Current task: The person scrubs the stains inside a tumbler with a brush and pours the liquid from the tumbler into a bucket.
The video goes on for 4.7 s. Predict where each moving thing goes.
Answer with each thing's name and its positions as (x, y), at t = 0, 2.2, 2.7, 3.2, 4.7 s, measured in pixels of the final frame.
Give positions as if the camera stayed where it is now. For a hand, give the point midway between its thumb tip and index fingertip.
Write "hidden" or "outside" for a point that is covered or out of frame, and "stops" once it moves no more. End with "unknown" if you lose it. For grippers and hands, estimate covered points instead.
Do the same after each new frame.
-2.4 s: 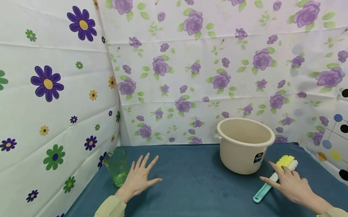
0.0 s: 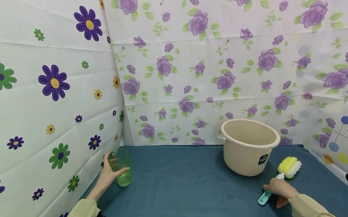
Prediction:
green translucent tumbler: (122, 168) (131, 167) (136, 167) (147, 167) (175, 169)
yellow sponge brush with teal handle: (279, 178) (306, 153) (312, 141) (300, 132) (250, 134)
left hand: (119, 156) (132, 155) (135, 155) (146, 156) (172, 158)
right hand: (265, 188) (304, 160) (310, 149) (299, 141) (266, 145)

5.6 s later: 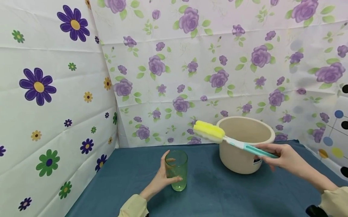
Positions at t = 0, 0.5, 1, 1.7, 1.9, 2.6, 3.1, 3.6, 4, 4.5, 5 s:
green translucent tumbler: (177, 171) (178, 172) (179, 174) (179, 176) (180, 176) stops
yellow sponge brush with teal handle: (235, 143) (232, 148) (231, 154) (229, 164) (226, 166) (227, 163) (226, 162) (223, 162) (218, 163) (214, 164) (212, 165)
left hand: (173, 161) (174, 162) (176, 164) (179, 167) (181, 167) (182, 168) stops
right hand: (254, 150) (253, 154) (253, 157) (250, 163) (247, 164) (247, 159) (245, 157) (242, 154) (237, 156) (231, 157) (228, 158)

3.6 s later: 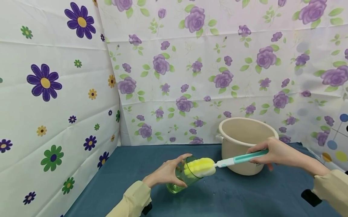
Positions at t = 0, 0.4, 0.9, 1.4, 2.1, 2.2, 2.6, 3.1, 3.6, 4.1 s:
yellow sponge brush with teal handle: (226, 163) (221, 164) (216, 165) (215, 165) (215, 167) (215, 167) (212, 167) (210, 170) (207, 171) (206, 172)
right hand: (245, 155) (240, 157) (234, 158) (231, 159) (232, 160) (232, 160) (228, 160) (224, 162) (221, 163) (220, 164)

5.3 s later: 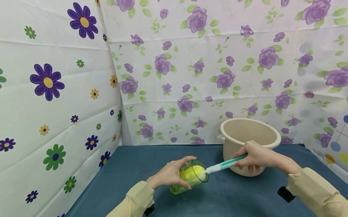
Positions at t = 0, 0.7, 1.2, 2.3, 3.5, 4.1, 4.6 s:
yellow sponge brush with teal handle: (213, 169) (220, 163) (223, 166) (225, 165) (224, 163) (227, 166) (227, 166)
right hand: (230, 163) (237, 156) (241, 158) (243, 158) (245, 156) (247, 159) (247, 159)

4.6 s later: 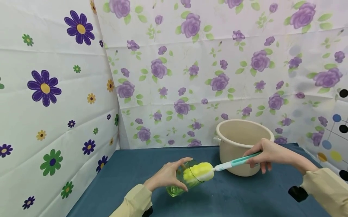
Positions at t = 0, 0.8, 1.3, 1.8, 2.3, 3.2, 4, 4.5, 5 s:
yellow sponge brush with teal handle: (223, 166) (222, 163) (223, 165) (219, 168) (212, 170) (206, 174) (206, 172) (208, 173) (209, 170)
right hand: (242, 158) (240, 155) (240, 158) (237, 159) (227, 162) (221, 166) (220, 165) (222, 164) (224, 162)

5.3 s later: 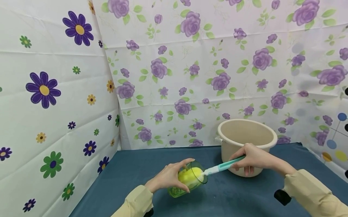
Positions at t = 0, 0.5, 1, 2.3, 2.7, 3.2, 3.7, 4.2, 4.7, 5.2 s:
yellow sponge brush with teal handle: (212, 171) (213, 172) (214, 168) (216, 169) (217, 168) (218, 169) (217, 170) (218, 167) (220, 168) (220, 170)
right hand: (227, 163) (229, 164) (230, 160) (233, 161) (234, 159) (235, 161) (235, 161) (236, 159) (237, 159) (239, 160)

